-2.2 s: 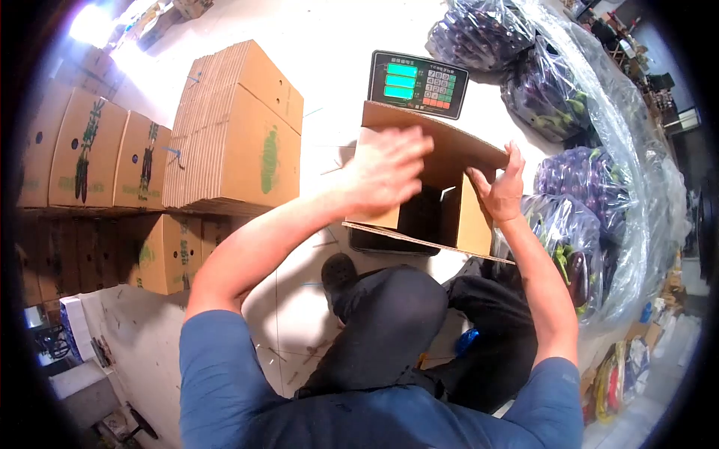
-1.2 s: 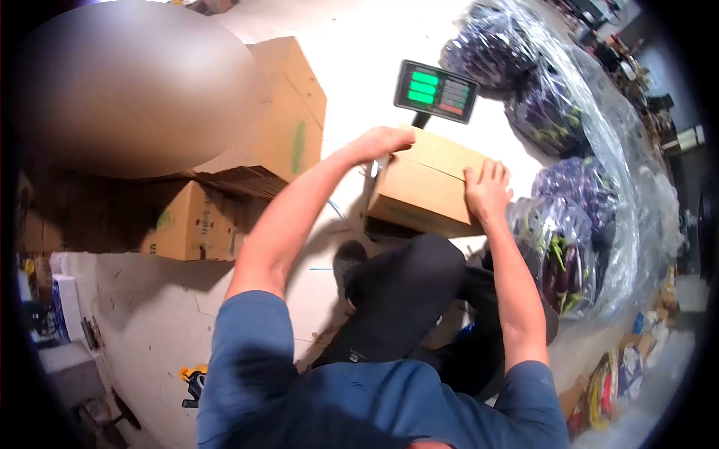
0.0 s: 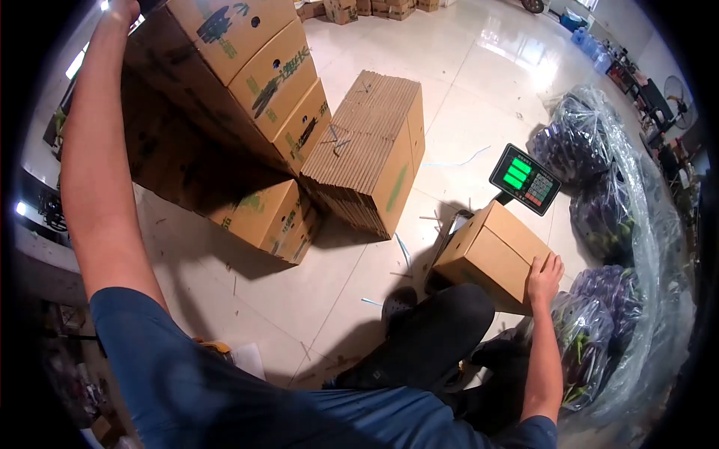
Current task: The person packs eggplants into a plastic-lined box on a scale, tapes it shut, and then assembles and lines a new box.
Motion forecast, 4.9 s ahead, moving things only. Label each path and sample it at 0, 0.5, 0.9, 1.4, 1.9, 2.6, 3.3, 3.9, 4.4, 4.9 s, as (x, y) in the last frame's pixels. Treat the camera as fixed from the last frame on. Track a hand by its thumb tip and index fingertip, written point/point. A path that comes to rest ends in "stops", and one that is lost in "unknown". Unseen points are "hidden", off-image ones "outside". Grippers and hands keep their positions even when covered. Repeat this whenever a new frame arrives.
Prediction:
brown cardboard box: (495, 256) (496, 255) (497, 251) (517, 260) (517, 259) (516, 259) (507, 263) stops
yellow tape dispenser: hidden hidden hidden hidden (445, 388) (552, 330) (546, 259) (544, 257) (546, 257) (539, 258)
left hand: outside outside (525, 282)/(536, 251) (524, 277)/(531, 248) unknown
right hand: (538, 260)/(553, 253) (538, 260)/(553, 253) (538, 259)/(553, 252) (478, 348)/(483, 344) (451, 368)/(453, 361) (560, 343)/(566, 320) (548, 276)/(563, 257) (550, 274)/(563, 258) (550, 275)/(562, 262) (546, 273)/(559, 263)

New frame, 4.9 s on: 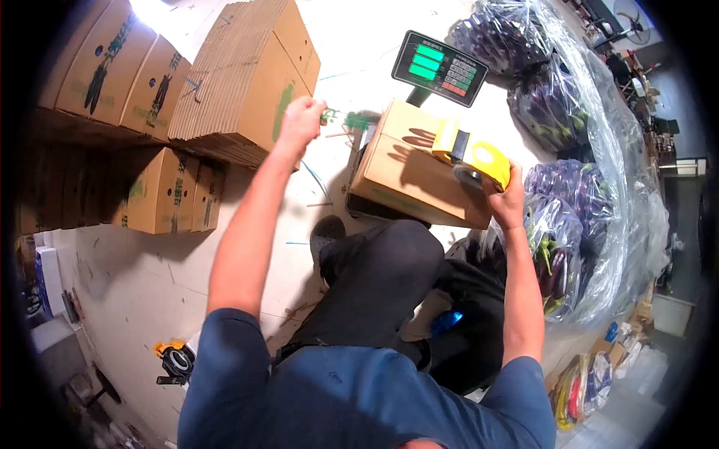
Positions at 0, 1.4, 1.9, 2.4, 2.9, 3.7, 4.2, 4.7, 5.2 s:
brown cardboard box: (421, 168) (410, 171) (407, 166) (382, 159) (402, 162) (431, 167) (444, 170) (440, 164) (426, 158)
yellow tape dispenser: (472, 157) (474, 161) (479, 164) (472, 159) (464, 156) (480, 168) (523, 204) (493, 198) (492, 194)
left hand: (323, 101)/(324, 112) (357, 165)/(353, 159) (376, 124)/(382, 113) (384, 141)/(382, 89) (388, 167)/(397, 115) (388, 165)/(397, 123) (391, 165)/(401, 124) (439, 182)/(440, 131) (488, 201)/(501, 164)
right hand: (485, 175)/(501, 160) (477, 173)/(489, 162) (481, 175)/(488, 166) (477, 174)/(486, 164) (477, 174)/(497, 150) (510, 191)/(521, 158) (544, 219)/(554, 200) (485, 206)/(496, 193) (482, 208)/(482, 182)

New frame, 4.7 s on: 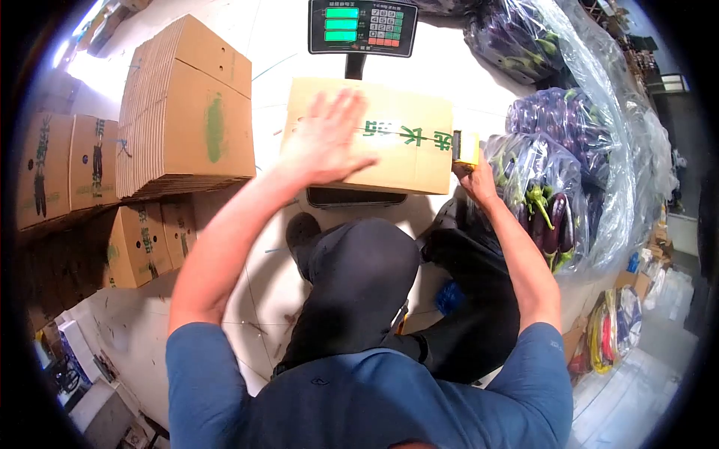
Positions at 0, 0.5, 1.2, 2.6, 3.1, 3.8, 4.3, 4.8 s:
brown cardboard box: (368, 137) (356, 132) (367, 136) (350, 141) (375, 141) (381, 129) (375, 135) (365, 140)
yellow tape dispenser: (466, 152) (461, 148) (420, 162) (432, 179) stops
left hand: (375, 158)/(361, 97) (447, 162)/(454, 113) (451, 161)/(460, 115) (278, 83)/(293, 77) (294, 115)/(318, 124) (302, 178)/(302, 161) (282, 155)/(275, 144) (294, 112)/(295, 113)
right hand: (454, 165)/(464, 146) (447, 169)/(439, 139) (428, 167)/(426, 160) (466, 125)/(455, 124) (441, 147)/(423, 148) (430, 163)/(421, 169) (466, 148)/(456, 152) (451, 186)/(453, 179)

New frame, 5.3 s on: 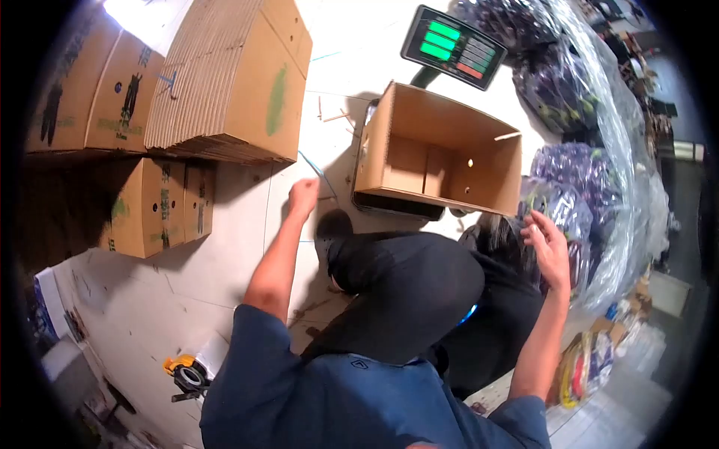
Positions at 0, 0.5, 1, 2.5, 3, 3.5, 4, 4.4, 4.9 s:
blue plastic liner bag: hidden hidden (511, 303) (556, 357) (599, 368) (636, 339) (634, 344) (598, 353) (580, 367)
left hand: (316, 181)/(314, 184) (326, 259)/(328, 257) (299, 282)/(297, 279) (487, 260)/(490, 242) (525, 347)/(536, 333) (559, 317)/(588, 280) (571, 325)/(568, 323) (586, 322)/(566, 341) (580, 332)/(569, 330)
right hand: (533, 228)/(532, 213) (538, 321)/(541, 312) (424, 350)/(425, 348) (582, 375)/(577, 372) (648, 375)/(650, 362) unknown

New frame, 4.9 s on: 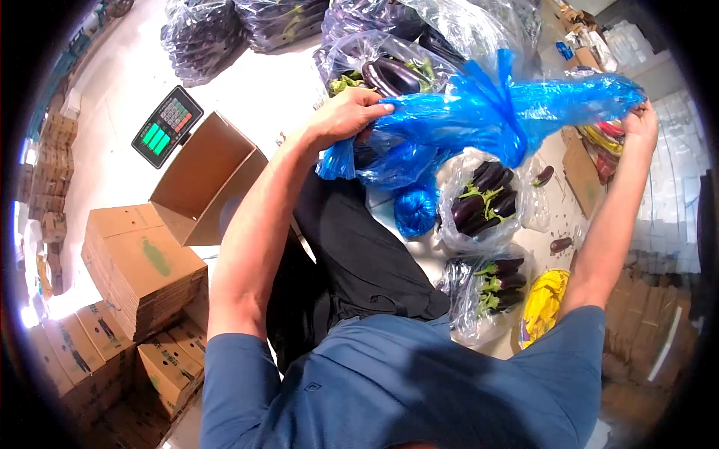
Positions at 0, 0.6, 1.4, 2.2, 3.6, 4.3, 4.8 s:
blue plastic liner bag: (477, 118) (474, 100) (374, 54) (170, 121) (168, 216) (180, 195) (191, 198)
left hand: (392, 107)/(386, 123) (384, 145)/(368, 148) (298, 118)/(319, 120) (206, 194)/(198, 184) (172, 240)/(172, 234) (158, 253)/(157, 246) (169, 243)/(169, 235)

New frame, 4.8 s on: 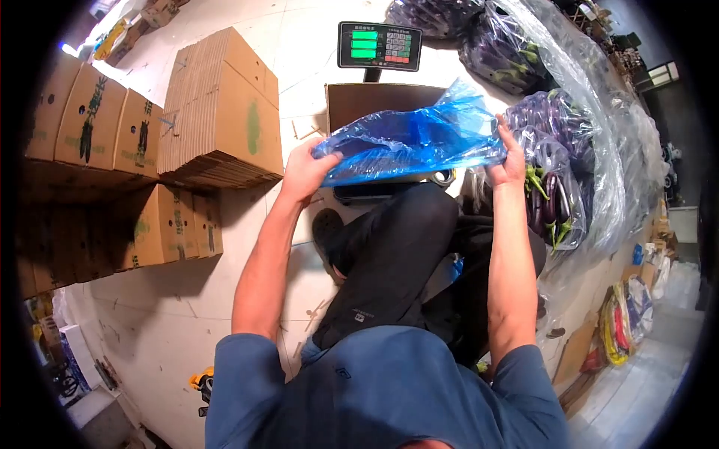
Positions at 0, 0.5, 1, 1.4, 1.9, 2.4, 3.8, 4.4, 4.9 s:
brown cardboard box: (388, 132) (388, 132) (388, 132) (388, 132) (388, 132) (388, 132) (391, 136) (389, 151) (390, 128)
blue plastic liner bag: (410, 144) (389, 97) (382, 92) (385, 94) (384, 87) (380, 105) (386, 132) (388, 146) (388, 122)
left hand: (340, 149)/(338, 139) (274, 86)/(297, 82) (280, 69)/(280, 61) (298, 87)/(305, 86) (316, 81)/(323, 77) (303, 111)/(307, 110) (308, 150)/(317, 152) (323, 164)/(318, 162) (331, 95)/(333, 88)
right hand: (500, 128)/(496, 115) (489, 83)/(486, 73) (472, 68)/(471, 61) (461, 84)/(459, 87) (458, 57)/(450, 59) (455, 87)/(457, 100) (464, 136)/(451, 143) (452, 148)/(446, 150) (446, 110)/(439, 98)

